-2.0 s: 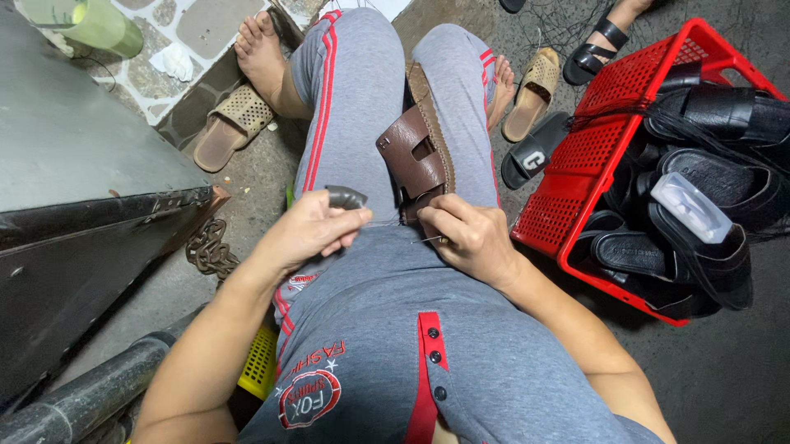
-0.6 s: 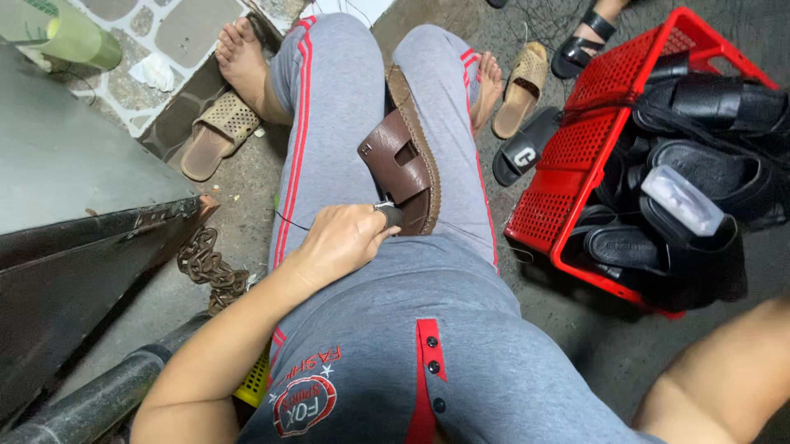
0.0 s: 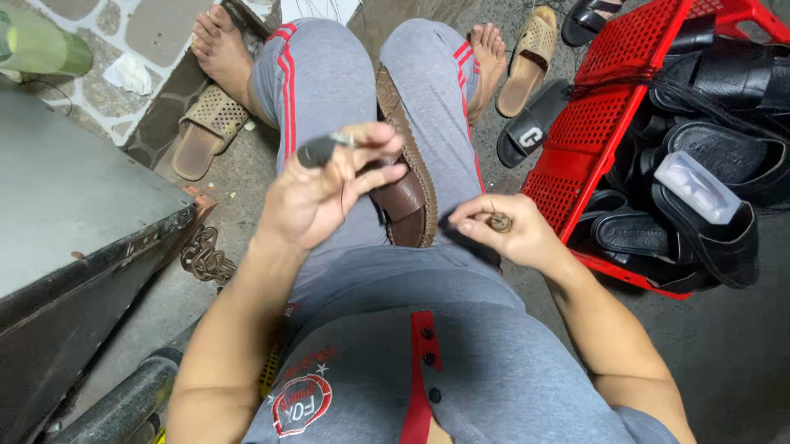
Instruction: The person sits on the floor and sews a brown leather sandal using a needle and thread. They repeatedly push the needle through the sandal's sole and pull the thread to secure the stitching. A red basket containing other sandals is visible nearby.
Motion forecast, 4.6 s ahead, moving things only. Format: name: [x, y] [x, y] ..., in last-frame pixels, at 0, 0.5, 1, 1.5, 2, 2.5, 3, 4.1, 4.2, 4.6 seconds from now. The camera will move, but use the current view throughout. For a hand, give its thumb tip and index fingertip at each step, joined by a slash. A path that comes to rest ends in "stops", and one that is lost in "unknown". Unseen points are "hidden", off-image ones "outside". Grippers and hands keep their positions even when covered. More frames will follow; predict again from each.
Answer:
brown leather sandal: [407, 175] [407, 175] [407, 175] [407, 175] [407, 175] [409, 169] [406, 157] [397, 174] [397, 174] [403, 171]
wooden-handled sewing awl: [497, 221] [508, 237] [509, 240] [528, 249] [448, 239] hidden hidden [421, 242] [422, 241] hidden
black sewing thread: [426, 191] [418, 118] [440, 219] [465, 256] [325, 228] [287, 238] [286, 234] [298, 246] [300, 244] [305, 247]
left hand: [348, 166]/[358, 175] outside/[398, 15] outside/[359, 16] [437, 283]/[456, 260] [211, 197]/[184, 197] [424, 214]/[432, 196] [434, 206]/[423, 188] [394, 243]/[398, 250] [398, 242]/[393, 249] [416, 246]/[416, 239]
right hand: [457, 232]/[451, 224] [474, 235]/[464, 231] [471, 245]/[463, 243] [477, 264]/[480, 254] [469, 257]/[448, 225] [473, 255]/[443, 229] [467, 249]/[443, 227] [447, 257]/[427, 243] [450, 255]/[429, 243] [471, 265]/[439, 238]

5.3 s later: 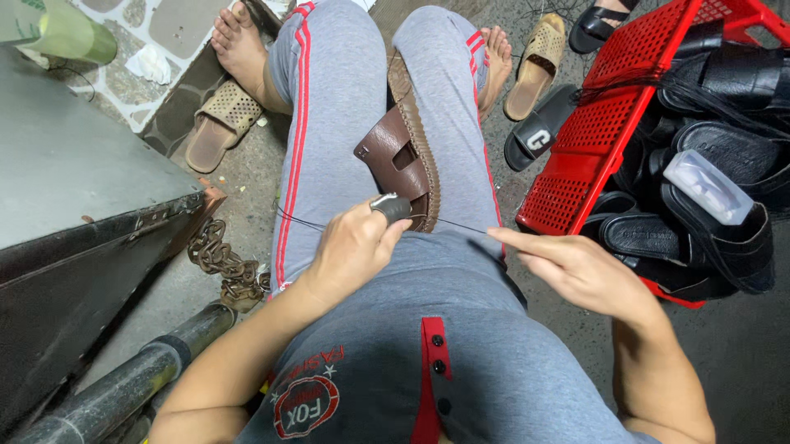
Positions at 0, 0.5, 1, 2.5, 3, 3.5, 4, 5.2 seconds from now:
wooden-handled sewing awl: hidden [496, 235] [489, 243] hidden [470, 207] [467, 210] hidden hidden
black sewing thread: [459, 226] [446, 223] [438, 227] [457, 216] [419, 192] [423, 164] [380, 209] [301, 188]
left hand: [410, 220]/[390, 223] [410, 237]/[396, 233] [401, 222]/[375, 239] [397, 220]/[383, 226] [355, 165]/[363, 168] [404, 12]/[413, 29] [303, 174]/[317, 178] [431, 188]/[423, 171]
right hand: [519, 259]/[486, 234] [461, 245]/[464, 232] [454, 242]/[455, 239] [737, 182]/[748, 165] [440, 224]/[443, 218] [434, 228]/[442, 230] [479, 227]/[468, 188] [453, 223]/[434, 208]

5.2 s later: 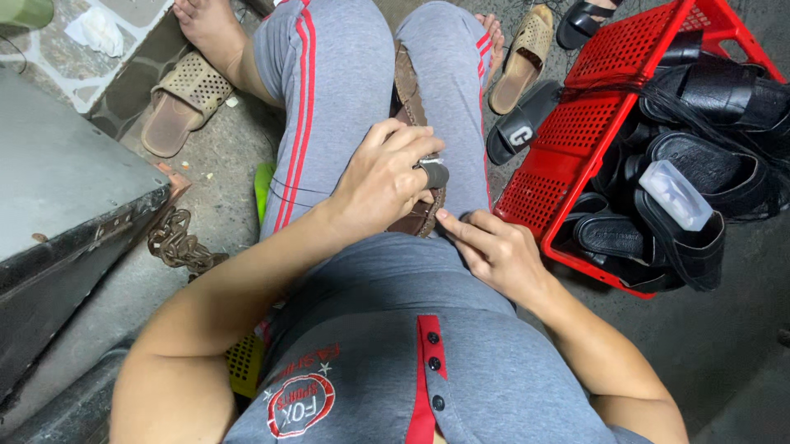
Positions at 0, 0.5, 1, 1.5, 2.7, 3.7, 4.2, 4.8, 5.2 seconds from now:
brown leather sandal: [411, 146] [404, 160] [404, 160] [414, 152] [400, 157] stops
wooden-handled sewing awl: hidden [425, 229] [428, 226] hidden hidden [473, 221] [472, 210] [457, 220] [447, 227]
black sewing thread: [294, 195] [301, 204] [308, 213] [309, 221] [309, 218] [292, 218] [427, 161] [366, 195] [329, 215]
left hand: [433, 198]/[426, 181] [388, 244]/[376, 252] [410, 230]/[411, 234] [428, 232]/[429, 229] [424, 243]/[415, 241] [401, 247]/[400, 249] outside/[415, 9] [376, 242]/[389, 225] [198, 145]/[166, 155]
right hand: [455, 236]/[437, 220] [451, 245]/[437, 232] [453, 240]/[436, 229] [478, 249]/[449, 223] [461, 268]/[452, 244] [445, 228]/[449, 223] [440, 230]/[445, 232] [499, 227]/[487, 186] [466, 244]/[446, 213]

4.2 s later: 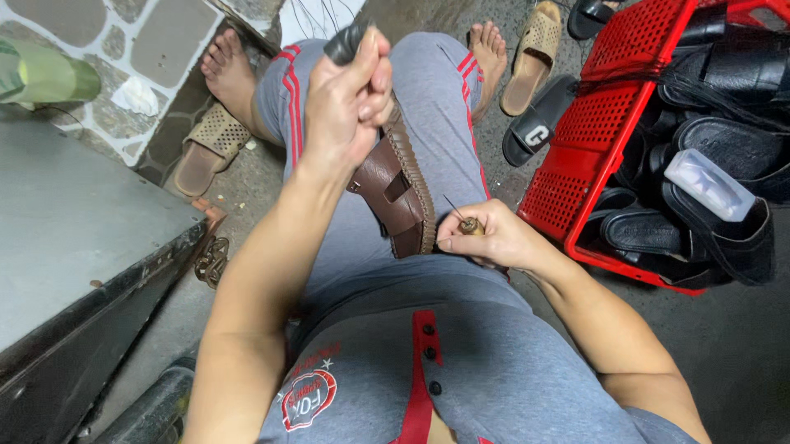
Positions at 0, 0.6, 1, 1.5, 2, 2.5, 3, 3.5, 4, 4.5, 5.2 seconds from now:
brown leather sandal: [397, 183] [397, 183] [397, 183] [403, 179] [404, 168] [394, 185] [394, 185] [394, 185] [400, 178] [392, 182] [392, 182]
wooden-handled sewing awl: [468, 224] [454, 235] [444, 243] [435, 243] [426, 243] [417, 244] [422, 248] [421, 245] [455, 249] [488, 253] [492, 260]
black sewing thread: [413, 185] [362, 220] [333, 240] [290, 236] [294, 233] [300, 241] [297, 270] [306, 262] [304, 264] [316, 258] [315, 260]
left hand: [372, 40]/[381, 52] [373, 263]/[386, 246] [212, 192]/[187, 203] [420, 221]/[410, 207] [427, 212]/[417, 195] [387, 264]/[375, 271] [409, 290]/[413, 287] [409, 250]/[399, 255] [418, 252]/[416, 249] [408, 267]/[399, 268] [419, 265]/[424, 253]
right hand: [439, 246]/[443, 247] [486, 243]/[470, 205] [465, 257]/[441, 230] [474, 256]/[442, 232] [449, 249]/[434, 234] [446, 260]/[429, 249] [449, 260]/[429, 250] [450, 252]/[431, 247] [493, 268]/[451, 241] [459, 267]/[457, 244] [461, 260]/[462, 250]

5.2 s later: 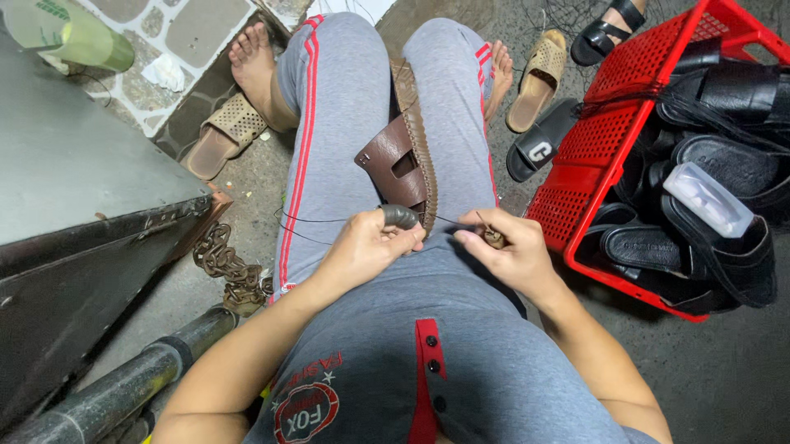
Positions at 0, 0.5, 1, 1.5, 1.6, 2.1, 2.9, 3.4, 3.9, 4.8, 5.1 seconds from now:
wooden-handled sewing awl: [491, 236] [464, 252] [490, 221] [516, 191] [472, 214] [475, 207] [490, 201] hidden hidden [424, 212] hidden
black sewing thread: [318, 222] [316, 224] [316, 222] [458, 206] [303, 217] [429, 180] [394, 198] [372, 209] [302, 196] [305, 207] [302, 215]
left hand: [420, 238]/[425, 228] [436, 235]/[434, 243] [410, 221]/[414, 234] [385, 229]/[386, 219] [385, 233]/[386, 228] [403, 70]/[401, 87] [374, 229]/[376, 232] [342, 160]/[321, 146] [425, 193]/[424, 171] [398, 235]/[387, 240] [410, 241]/[414, 236]
right hand: [461, 236]/[463, 224] [430, 257]/[436, 257] [452, 242]/[439, 231] [521, 201]/[525, 174] [455, 223]/[461, 196] [445, 217]/[447, 221] [483, 212]/[468, 178] [462, 232]/[437, 206] [471, 228]/[441, 204] [449, 232]/[437, 218] [453, 224]/[433, 210]

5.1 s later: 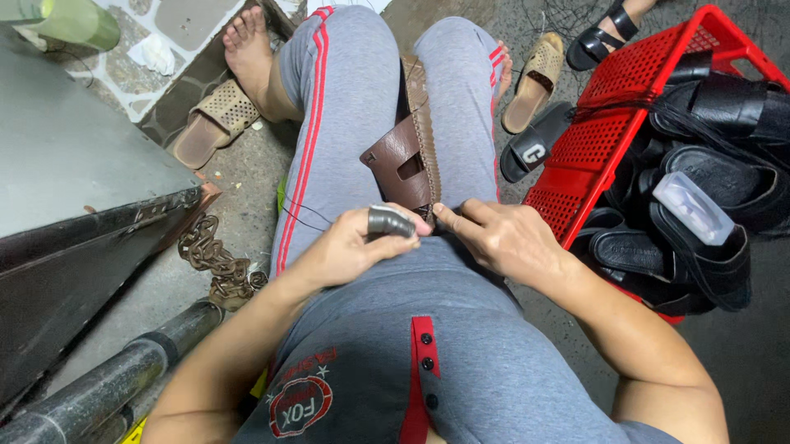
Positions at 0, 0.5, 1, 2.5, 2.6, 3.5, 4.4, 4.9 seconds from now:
brown leather sandal: [405, 153] [405, 153] [412, 150] [411, 160] [408, 154] [413, 152] [402, 135] [393, 132]
wooden-handled sewing awl: hidden hidden hidden hidden hidden [462, 217] [447, 186] hidden
black sewing thread: [306, 215] [311, 219] [315, 220] [304, 223] [302, 221] [404, 206] hidden hidden
left hand: [416, 244]/[420, 239] [410, 222]/[397, 226] [424, 222]/[419, 203] [405, 236]/[384, 231] [406, 232]/[383, 238] [365, 189]/[372, 191] [433, 219]/[382, 184] [380, 201]/[369, 210]
right hand: [458, 227]/[438, 213] [466, 217]/[440, 210] [496, 235]/[456, 209] [742, 249]/[738, 243] [578, 227]/[574, 188] [445, 226]/[440, 214] [424, 192]/[417, 181] [420, 201]/[403, 165]

